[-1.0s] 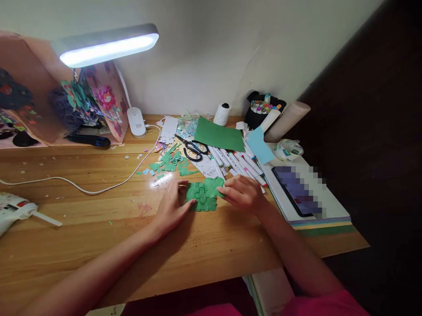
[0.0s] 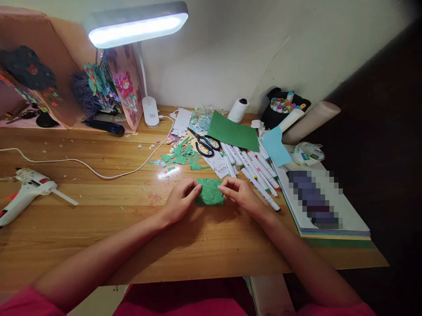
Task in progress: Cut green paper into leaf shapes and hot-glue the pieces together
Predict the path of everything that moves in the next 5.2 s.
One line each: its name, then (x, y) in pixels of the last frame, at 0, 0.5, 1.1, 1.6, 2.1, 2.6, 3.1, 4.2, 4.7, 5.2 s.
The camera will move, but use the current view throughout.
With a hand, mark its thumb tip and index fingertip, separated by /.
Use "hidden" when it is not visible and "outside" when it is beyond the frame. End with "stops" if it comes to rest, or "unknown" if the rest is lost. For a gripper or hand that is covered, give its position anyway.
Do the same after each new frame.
green paper with traced flower outline: (210, 195) (210, 197) (208, 195) (209, 195) (208, 194) (210, 193) (210, 193) (176, 181) (163, 177) (165, 117)
small dark green flower cutout: (212, 189) (213, 185) (209, 190) (211, 192) (212, 191) (224, 179) (262, 160) (254, 165) stops
black scissors: (205, 143) (205, 143) (205, 143) (205, 143) (205, 143) (205, 143) (205, 143) (199, 144) (211, 164) (216, 127)
left hand: (202, 186)/(199, 196) (200, 184)/(203, 186) (193, 189)/(200, 185) (193, 189)/(199, 184) (192, 189)/(200, 186) (196, 190)/(200, 186) (204, 197)/(204, 177) (175, 180)/(174, 176) (168, 175)/(170, 171) (168, 125)/(166, 122)
right hand: (217, 187)/(223, 193) (224, 186)/(227, 191) (214, 204)/(212, 192) (216, 205)/(213, 190) (216, 202)/(218, 188) (229, 180)/(231, 173) (266, 160)/(271, 156) (203, 150)/(203, 142) (207, 155)/(204, 168) (200, 123)/(214, 131)

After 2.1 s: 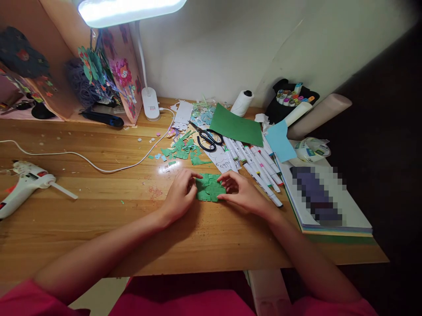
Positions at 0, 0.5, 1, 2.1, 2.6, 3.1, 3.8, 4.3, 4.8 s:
green paper with traced flower outline: (210, 190) (212, 188) (212, 187) (182, 176) (169, 172) (168, 109) (133, 139) (161, 157) (173, 165)
small dark green flower cutout: (214, 186) (226, 174) (266, 155) (258, 160) stops
black scissors: (206, 137) (206, 137) (206, 137) (200, 138) (212, 159) (218, 119) (207, 187) (207, 154) (193, 207)
left hand: (193, 184)/(202, 181) (197, 185)/(202, 181) (206, 192)/(206, 171) (176, 174)/(175, 170) (168, 169)/(171, 166) (168, 117)/(166, 114) (129, 139)/(128, 141) (159, 158)/(157, 157) (170, 165)/(169, 158)
right hand: (218, 197)/(220, 183) (231, 176)/(234, 168) (269, 156)/(275, 151) (204, 145)/(204, 136) (209, 149)/(206, 163) (203, 115)/(217, 123) (214, 191)/(212, 188) (203, 140)/(197, 160) (200, 192)/(184, 215)

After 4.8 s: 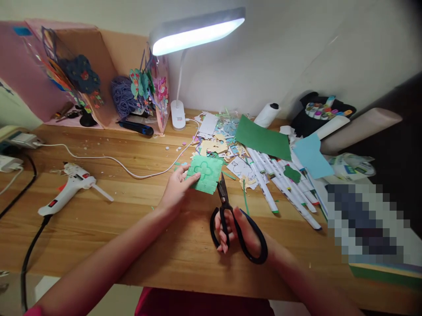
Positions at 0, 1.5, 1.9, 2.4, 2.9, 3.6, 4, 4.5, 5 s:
green paper with traced flower outline: (205, 174) (208, 178) (209, 179) (208, 181) (212, 186) (211, 184) (213, 195) (205, 194) (203, 196)
left hand: (204, 173)/(199, 166) (209, 179)/(201, 171) (210, 181)/(201, 171) (208, 183)/(203, 172) (212, 189)/(206, 177) (212, 180)/(208, 178) (218, 189)/(214, 189) (212, 186)/(209, 189) (212, 188)/(208, 189)
right hand: (234, 204)/(214, 227) (239, 218)/(225, 235) (245, 218)/(225, 236) (249, 218)/(222, 243) (249, 217)/(220, 239) (244, 220)/(224, 238) (246, 217)/(224, 238) (249, 218)/(225, 241) (237, 218)/(229, 241)

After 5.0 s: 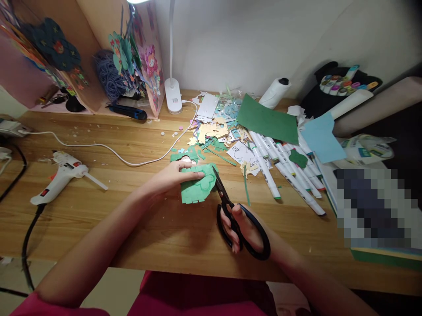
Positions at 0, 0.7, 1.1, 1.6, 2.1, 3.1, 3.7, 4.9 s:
green paper with traced flower outline: (198, 183) (202, 176) (197, 171) (196, 174) (199, 180) (209, 169) (211, 167) (210, 179)
left hand: (208, 175)/(205, 176) (207, 181)/(204, 181) (203, 174)/(197, 178) (201, 177)/(197, 180) (206, 179)/(203, 179) (220, 176)/(216, 175) (215, 175)/(212, 177) (210, 181)/(208, 182)
right hand: (235, 205)/(227, 228) (248, 205)/(225, 226) (242, 205)/(225, 228) (233, 211)/(228, 232) (244, 208)/(222, 232) (243, 201)/(227, 219) (237, 209)/(226, 226) (238, 205)/(228, 227)

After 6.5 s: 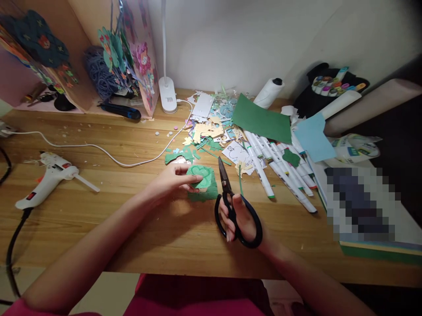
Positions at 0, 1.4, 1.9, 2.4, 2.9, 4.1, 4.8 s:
green paper with traced flower outline: (202, 183) (192, 175) (207, 195) (212, 196) (210, 197) (210, 199) (201, 179)
black scissors: hidden (261, 154) (237, 185) (246, 181) (245, 182) (246, 182) (234, 198)
left hand: (206, 179)/(203, 178) (196, 177)/(195, 175) (218, 199)/(211, 193) (219, 197)/(210, 198) (216, 193)/(211, 199) (217, 195)/(208, 201) (209, 176)/(202, 178)

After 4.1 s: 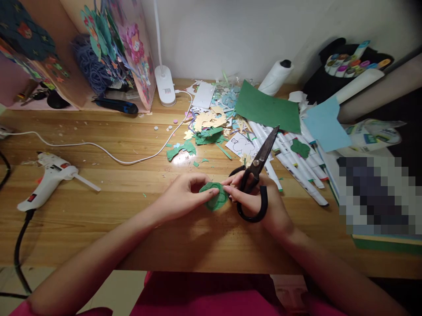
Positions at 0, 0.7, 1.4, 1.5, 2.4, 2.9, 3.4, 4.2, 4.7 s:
green paper with traced flower outline: (214, 196) (204, 176) (205, 175) (204, 176) (203, 179) (198, 175) (199, 177) (197, 171) (196, 172)
black scissors: (253, 177) (241, 194) (231, 209) (231, 209) (230, 213) stops
left hand: (221, 191)/(212, 197) (212, 172)/(205, 174) (211, 174)/(202, 179) (211, 174)/(203, 178) (210, 180)/(198, 180) (206, 174)/(205, 174) (208, 177)/(205, 177) (209, 177)/(206, 179) (210, 180)/(205, 183)
right hand: (223, 186)/(231, 188) (258, 187)/(222, 207) (246, 214)/(221, 225) (243, 217)/(222, 226) (256, 225)/(222, 227) (247, 223)/(222, 227) (235, 219)/(225, 227) (246, 219)/(223, 231) (240, 218)/(226, 230)

